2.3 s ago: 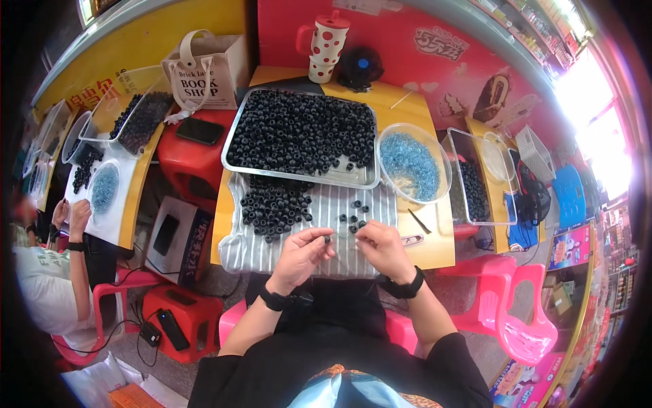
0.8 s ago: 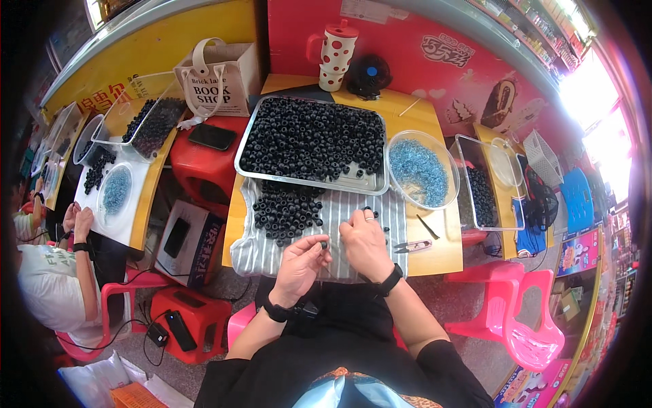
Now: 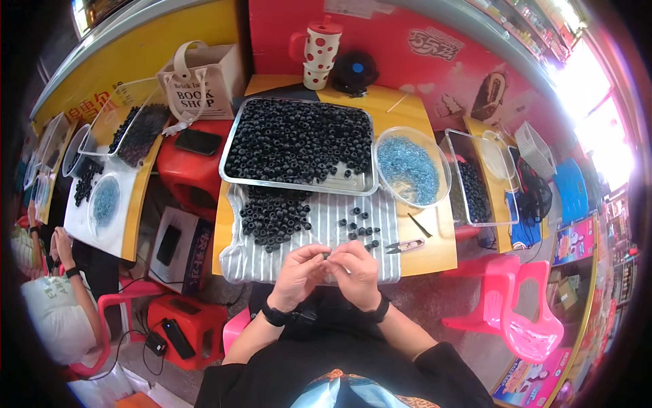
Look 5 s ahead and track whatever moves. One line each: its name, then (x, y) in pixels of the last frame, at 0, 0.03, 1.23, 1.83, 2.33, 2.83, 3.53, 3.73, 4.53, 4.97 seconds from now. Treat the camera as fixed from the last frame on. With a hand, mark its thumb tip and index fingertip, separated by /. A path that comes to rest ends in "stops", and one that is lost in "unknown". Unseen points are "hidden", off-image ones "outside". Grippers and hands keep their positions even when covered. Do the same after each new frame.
black bead: (326, 256) (325, 256) (327, 254) (331, 256) (334, 259) (334, 263) (472, 203) (497, 188) hidden hidden
black bead: (369, 247) (369, 247) (369, 247) (369, 247) (369, 247) (369, 247) (369, 247) (369, 247) (364, 254) (349, 256)
left hand: (319, 255)/(327, 249) (319, 256)/(326, 251) (320, 255)/(329, 248) (325, 256)/(332, 248) (327, 259)/(335, 251) (328, 263)/(336, 243) (326, 263)/(336, 249) (337, 259)/(342, 253) (348, 264)/(350, 258) (340, 270)/(345, 263)
right hand: (330, 262)/(333, 259) (328, 264)/(332, 261) (381, 232)/(380, 223) (335, 261)/(339, 257) (336, 265)/(341, 261) (335, 271)/(335, 259) (392, 250)/(395, 242) (490, 192)/(496, 186) (367, 261)/(369, 254) (353, 272)/(352, 268)

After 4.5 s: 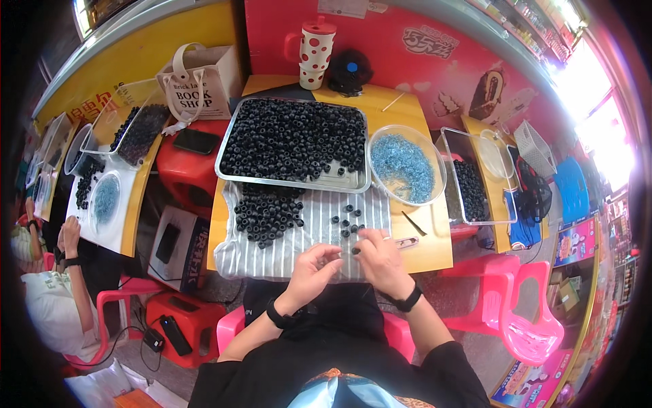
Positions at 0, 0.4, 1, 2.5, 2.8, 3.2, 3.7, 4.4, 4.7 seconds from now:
black bead: (356, 251) (340, 252) (320, 254) hidden (321, 260) (319, 253) (324, 256) (322, 259) hidden
left hand: (339, 261)/(342, 255) (332, 267)/(337, 260) (314, 257)/(320, 248) (313, 258)/(320, 251) (312, 260)/(319, 253) (313, 256)/(321, 247) (317, 257)/(325, 249) (316, 258)/(323, 234) (309, 259)/(316, 235)
right hand: (359, 258)/(361, 251) (344, 269)/(343, 265) (343, 253)/(346, 252) (323, 261)/(321, 260) (336, 256)/(337, 252) (355, 251)/(356, 248) (330, 262)/(333, 260) (324, 266)/(319, 248) (319, 263)/(310, 253)

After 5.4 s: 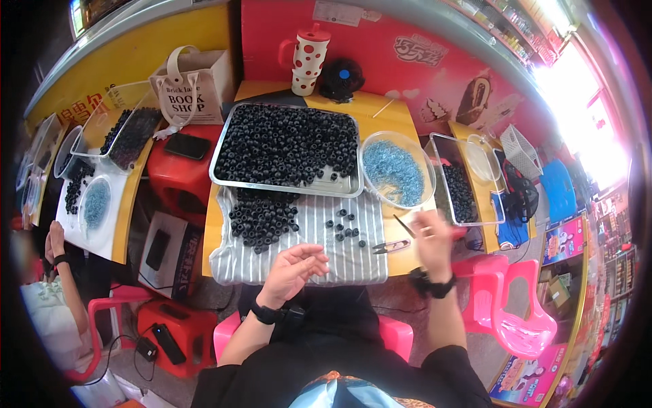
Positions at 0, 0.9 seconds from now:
black bead: (339, 237) (324, 257)
right hand: (414, 223)/(416, 217) (324, 263)/(326, 257)

